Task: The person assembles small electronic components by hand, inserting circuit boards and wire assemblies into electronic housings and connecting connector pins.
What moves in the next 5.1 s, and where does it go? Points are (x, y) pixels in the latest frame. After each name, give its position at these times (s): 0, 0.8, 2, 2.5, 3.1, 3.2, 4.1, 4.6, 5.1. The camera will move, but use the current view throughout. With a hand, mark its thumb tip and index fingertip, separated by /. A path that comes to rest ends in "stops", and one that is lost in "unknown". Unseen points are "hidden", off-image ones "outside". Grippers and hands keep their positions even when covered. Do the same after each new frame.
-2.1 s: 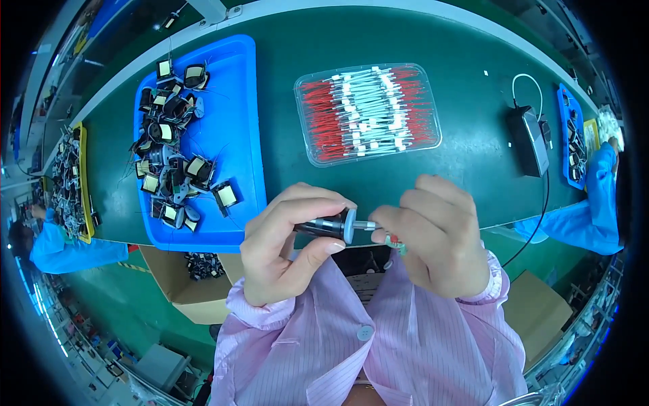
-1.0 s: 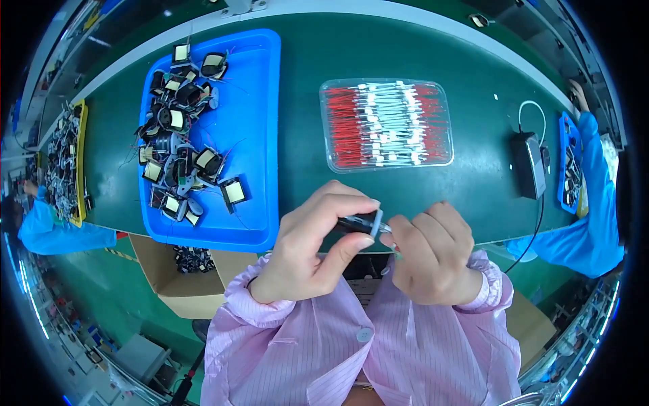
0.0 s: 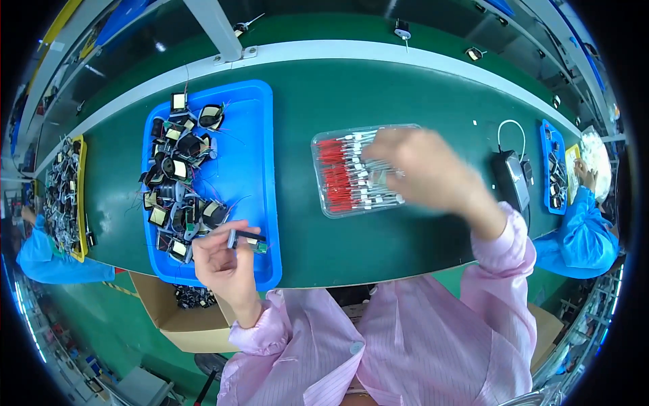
black electronic housing with grey cap: (246, 242) (287, 270) (331, 297) (325, 277) (340, 284) (342, 284) (342, 266) (347, 270) (351, 269)
red and white wire with connector: hidden (358, 228) (415, 268) (410, 260) (393, 278) (391, 273) (407, 268) (404, 292) (406, 287)
left hand: (241, 236)/(231, 236) (296, 279)/(290, 243) (369, 282)/(365, 280) (354, 280)/(352, 264) (349, 252)/(368, 214) (348, 250)/(370, 220) (338, 266)/(336, 254) (335, 273)/(340, 261) (334, 276)/(341, 261)
right hand: (392, 159)/(375, 149) (403, 213)/(391, 202) (378, 288)/(377, 278) (378, 280)/(380, 269) (360, 299)/(358, 294) (361, 294)/(358, 288) (373, 280)/(376, 269) (367, 292)/(375, 282) (369, 288)/(376, 277)

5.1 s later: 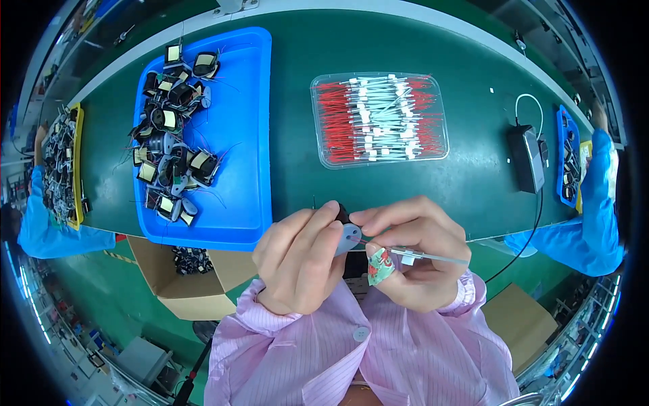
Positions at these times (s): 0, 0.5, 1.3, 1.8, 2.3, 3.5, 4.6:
black electronic housing with grey cap: (347, 230) (347, 230) (348, 216) (346, 215) (344, 214) (351, 234) (333, 236)
red and white wire with connector: (411, 255) (403, 256) (397, 253) (392, 239) (378, 228) (391, 221) (367, 237)
left hand: (327, 237)/(335, 219) (326, 230)/(335, 217) (341, 221)/(339, 205) (351, 212)/(353, 192) (330, 212)/(334, 197) (363, 261)/(364, 207) (342, 247)/(343, 216)
right hand: (366, 253)/(376, 240) (365, 249)/(371, 236) (371, 245)/(371, 224) (369, 235)/(370, 218) (363, 229)/(360, 209) (376, 229)/(376, 214) (395, 249)/(383, 232)

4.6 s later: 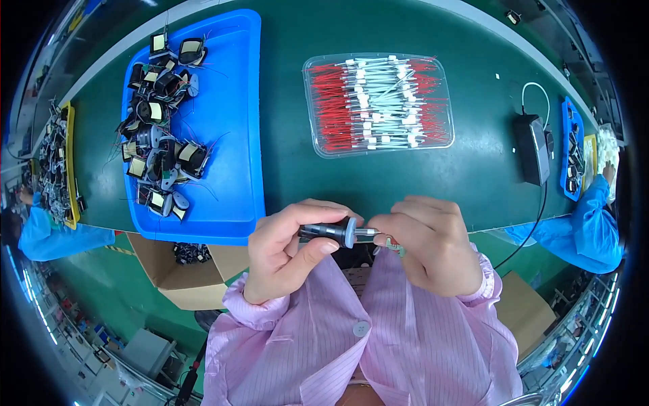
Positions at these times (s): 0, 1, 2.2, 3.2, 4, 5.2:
black electronic housing with grey cap: (329, 232) (325, 213) (276, 202) outside outside outside
red and white wire with connector: (366, 232) (355, 215) (316, 201) hidden hidden outside
black electronic housing with grey cap: (192, 155) (192, 155) (192, 155) (174, 158) hidden (318, 237)
left hand: (339, 245)/(340, 211) (346, 228)/(342, 200) (301, 232)/(286, 172) (208, 156)/(204, 150) (215, 153)/(213, 147) (325, 217)/(336, 216)
right hand: (395, 245)/(383, 228) (375, 229)/(377, 223) (356, 203)/(355, 193) outside outside (441, 154)/(418, 130)

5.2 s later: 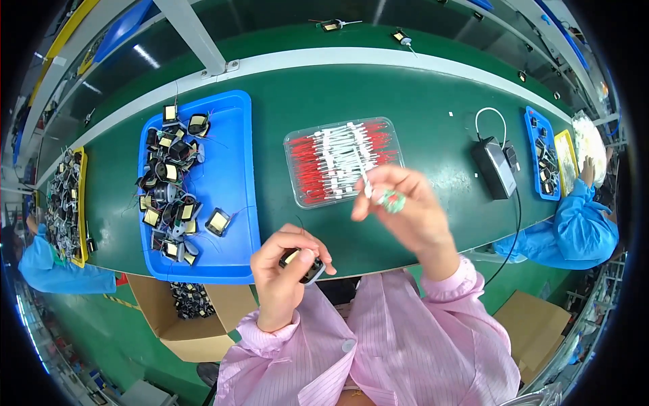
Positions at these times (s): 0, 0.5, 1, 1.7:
black electronic housing with grey cap: (301, 264) (318, 276) (327, 282) (313, 267)
red and white wire with connector: (366, 185) (361, 233) (376, 253) (370, 259)
left hand: (305, 249)/(312, 247) (333, 262)/(343, 261) (341, 273)/(342, 267) (273, 259)/(282, 230)
right hand: (381, 191)/(363, 177) (358, 246)/(349, 232) (351, 272)/(355, 263) (347, 283)/(343, 274)

